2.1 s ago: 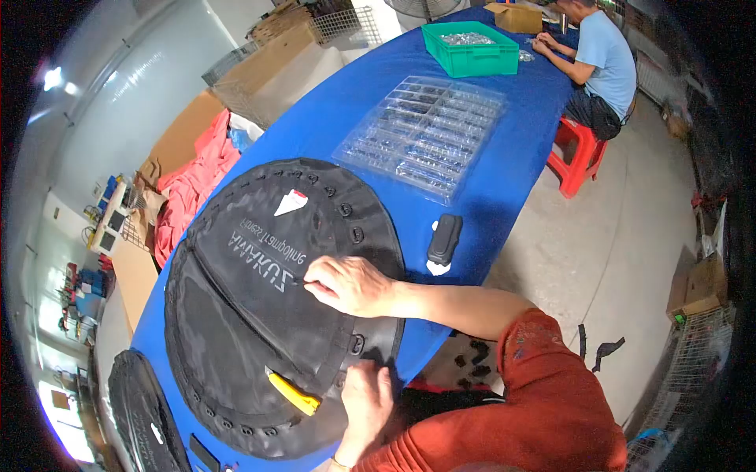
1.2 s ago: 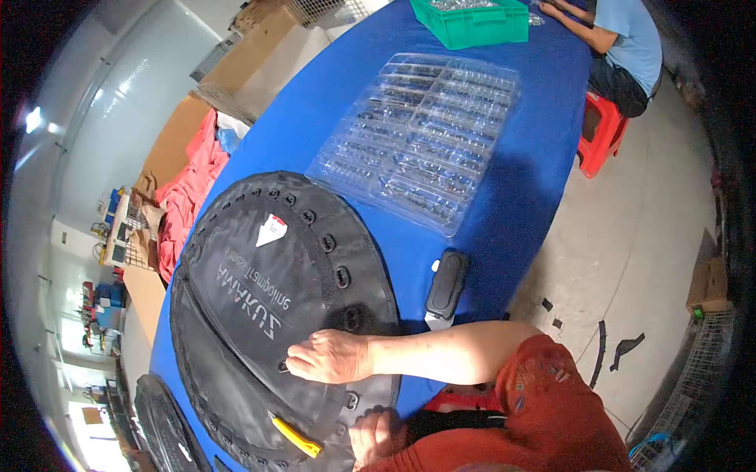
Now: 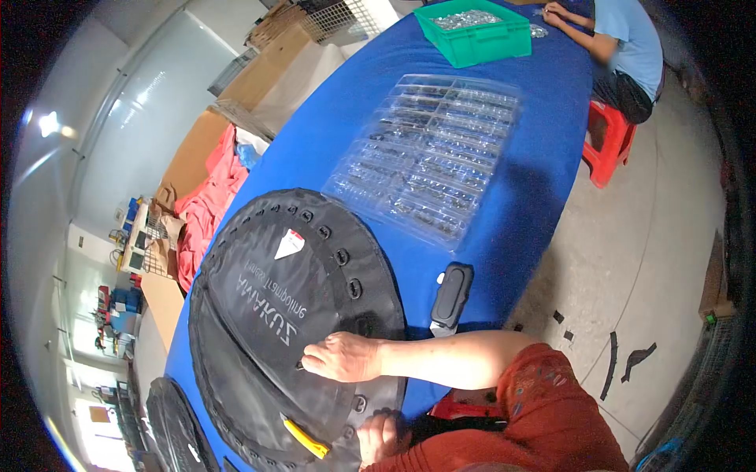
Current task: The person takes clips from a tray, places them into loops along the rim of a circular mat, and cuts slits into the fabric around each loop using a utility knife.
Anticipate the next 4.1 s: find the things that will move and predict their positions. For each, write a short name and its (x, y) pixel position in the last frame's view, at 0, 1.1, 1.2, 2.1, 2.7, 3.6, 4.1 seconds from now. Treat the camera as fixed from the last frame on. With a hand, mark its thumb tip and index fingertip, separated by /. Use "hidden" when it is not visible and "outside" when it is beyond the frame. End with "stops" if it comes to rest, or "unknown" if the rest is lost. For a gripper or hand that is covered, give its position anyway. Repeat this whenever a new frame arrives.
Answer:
right hand: (317, 371)/(317, 364) (357, 177)/(362, 167) (383, 134)/(389, 127) (397, 139)/(401, 134) (400, 142)/(401, 138) (402, 140)/(401, 139) (448, 138)/(455, 129)

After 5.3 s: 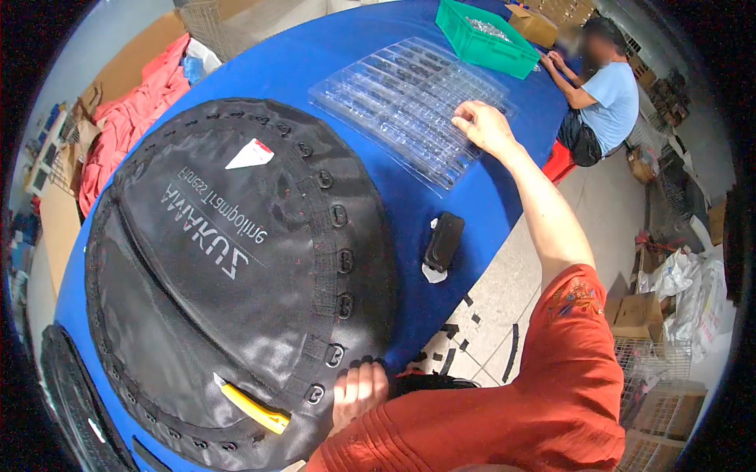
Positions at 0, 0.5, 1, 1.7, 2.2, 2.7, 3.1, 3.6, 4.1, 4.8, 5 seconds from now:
clear plastic compartment tray: (412, 109) (412, 109) (422, 104) (429, 116) stops
left hand: (374, 373)/(374, 364) (374, 373)/(376, 365) (371, 374)/(376, 365) (373, 374)/(375, 363) (374, 375)/(376, 363) (373, 374)/(373, 363) (374, 375)/(374, 363) (374, 377)/(371, 361) (382, 406)/(372, 391) (353, 455)/(343, 457) (359, 456)/(351, 457)
right hand: (455, 123)/(460, 118) (471, 181)/(469, 170) (475, 169)/(474, 161) (489, 185)/(484, 174) (483, 170)/(479, 161) (477, 167)/(465, 150) (483, 169)/(472, 153) outside unknown

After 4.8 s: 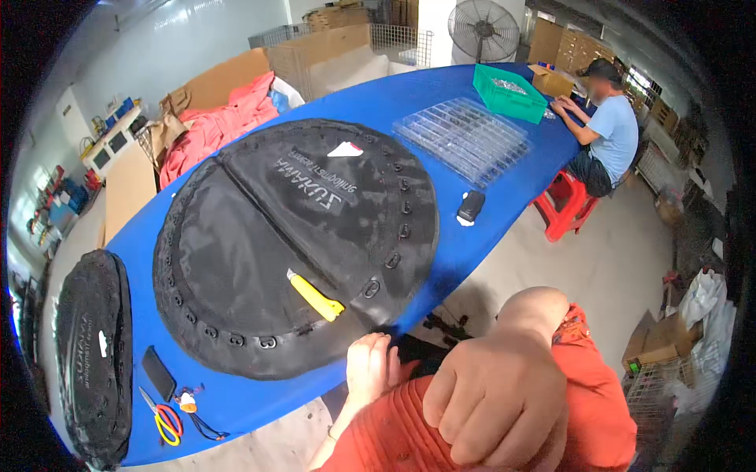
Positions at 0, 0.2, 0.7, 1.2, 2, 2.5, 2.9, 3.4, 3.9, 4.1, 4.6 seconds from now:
left hand: (393, 349)/(387, 337) (398, 350)/(394, 338) (404, 349)/(402, 337) (374, 334)/(370, 325) outside/(500, 453) (496, 417)/(523, 384) (414, 425)/(428, 398) (400, 426)/(429, 401) (413, 411)/(422, 387) (396, 411)/(415, 397) (406, 409)/(439, 392)
right hand: outside/(514, 466) (527, 471)/(490, 442) (536, 388)/(494, 387) (666, 383)/(671, 390) (402, 227)/(401, 223) (407, 240)/(399, 227) stops

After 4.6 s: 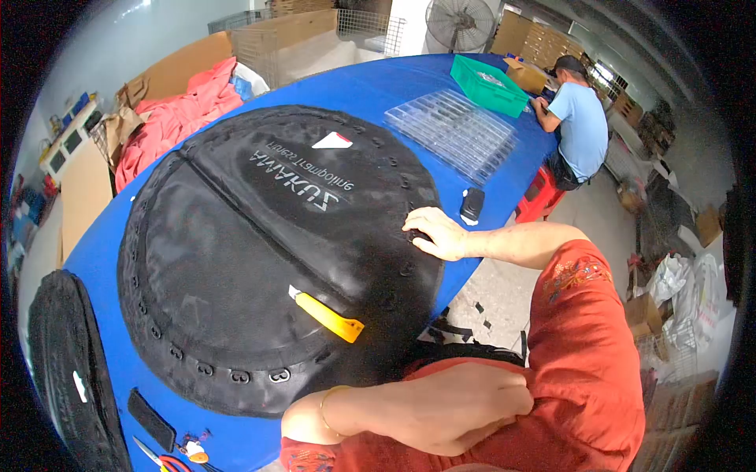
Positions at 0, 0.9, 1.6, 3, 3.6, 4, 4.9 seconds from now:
yellow utility knife: (326, 315) (326, 315) (326, 315) (326, 315) (326, 315) (318, 313) (410, 234)
round black trampoline mat: (263, 229) (263, 229) (263, 229) (263, 229) (263, 229) (263, 229) (273, 254)
left hand: (495, 429)/(526, 406) (503, 442)/(503, 428) (343, 364)/(330, 353) (345, 375)/(332, 360) (346, 369)/(333, 355) (348, 371)/(333, 355) (273, 376)/(253, 373)
right hand: (415, 244)/(406, 228) (415, 243)/(406, 228) (415, 239)/(407, 227) (415, 238)/(407, 225) (368, 325)/(350, 295) (349, 337)/(325, 315) (424, 239)/(414, 243)

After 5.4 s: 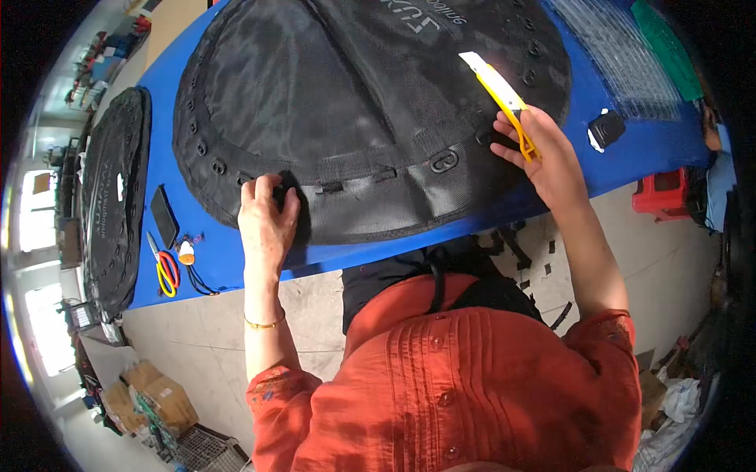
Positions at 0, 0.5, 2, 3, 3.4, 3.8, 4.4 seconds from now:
yellow utility knife: (503, 100) (501, 79) (472, 38) (458, 45) (442, 65) stops
round black trampoline mat: (354, 68) (346, 59) (344, 46) (331, 61) (336, 53) (329, 49) (328, 53)
left hand: (289, 190)/(275, 178) (289, 174)/(272, 169) (308, 144)/(286, 139) (322, 191)/(312, 184) (319, 194)/(314, 189) (319, 193)/(310, 188) (322, 191)/(316, 189)
right hand: (527, 114)/(507, 108) (520, 89)/(498, 80) (478, 50)/(475, 42) (464, 61)/(468, 49) (452, 75)/(453, 62) stops

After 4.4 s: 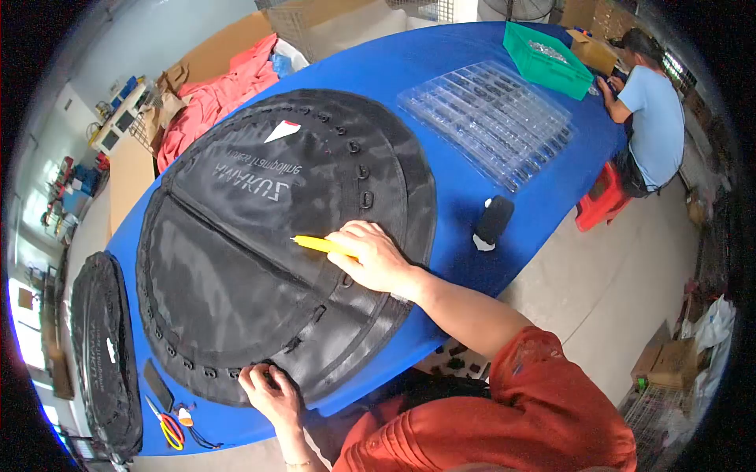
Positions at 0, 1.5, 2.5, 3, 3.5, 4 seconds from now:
yellow utility knife: (327, 247) (250, 268) (260, 276) (270, 281) (268, 289) (268, 333)
round black trampoline mat: (252, 238) (240, 242) (239, 246) (229, 261) (225, 279) (225, 298)
right hand: (332, 256)/(331, 241) (257, 280)/(249, 254) (254, 287)/(249, 261) (258, 297)/(250, 282) (254, 297)/(247, 294) (259, 351)/(253, 347)

